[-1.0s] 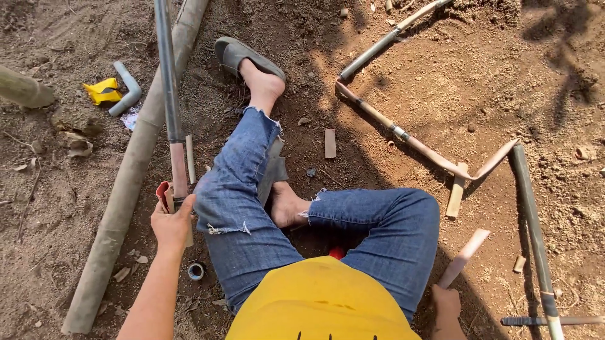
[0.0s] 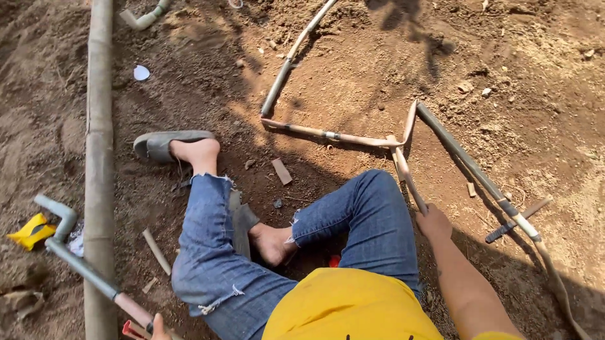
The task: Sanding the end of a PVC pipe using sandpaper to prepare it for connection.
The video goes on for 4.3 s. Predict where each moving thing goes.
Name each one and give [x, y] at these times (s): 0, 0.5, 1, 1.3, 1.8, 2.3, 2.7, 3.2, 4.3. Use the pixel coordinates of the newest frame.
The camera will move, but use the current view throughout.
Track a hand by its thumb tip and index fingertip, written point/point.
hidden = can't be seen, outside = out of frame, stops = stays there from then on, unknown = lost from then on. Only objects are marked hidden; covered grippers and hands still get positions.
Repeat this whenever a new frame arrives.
gray PVC pipe with pink hose end: [107, 289] [103, 302] [111, 303] [113, 291] [106, 273] stops
folded red-backed sandpaper: [134, 331] [134, 338] [148, 339] [157, 331] [162, 293] [185, 274] [167, 277] [171, 303] [109, 305]
flat pink hose piece: [410, 182] [412, 192] [417, 194] [422, 189] [431, 174] [317, 112] [267, 156] [311, 146] [249, 69]
left hand: [169, 239]/[169, 254] [164, 141]/[176, 148] [159, 149]/[175, 139] [173, 147]/[182, 139] [173, 150]/[174, 150] [193, 275]/[182, 269] [176, 271]/[172, 267] [182, 295]/[185, 297] [114, 299]/[100, 301]
right hand: [419, 215]/[424, 212] [415, 222]/[424, 218] [412, 224]/[420, 227] [418, 221]/[427, 226] [418, 206]/[427, 212] [314, 139]/[318, 127] [277, 165]/[279, 158] [318, 168]/[318, 161] [260, 78]/[260, 67]

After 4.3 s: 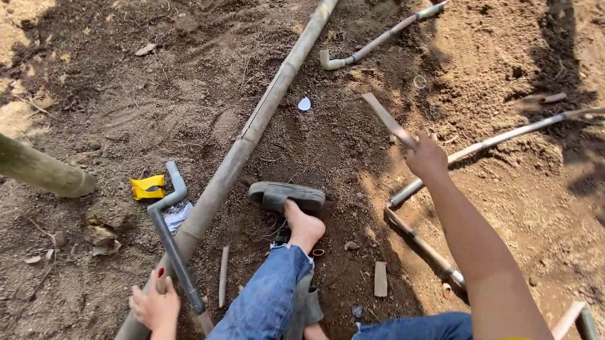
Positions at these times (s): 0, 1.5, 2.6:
folded red-backed sandpaper: [161, 280] [128, 294] [152, 270]
flat pink hose piece: [389, 122] [357, 166] [357, 166]
jointed pipe with elbow end: [383, 39] [324, 88] [327, 88]
left hand: [168, 278]/[156, 271] [144, 288]/[129, 287] [170, 277]/[162, 273]
right hand: [410, 152]/[415, 139] [307, 171]/[292, 154] [314, 183]/[315, 174]

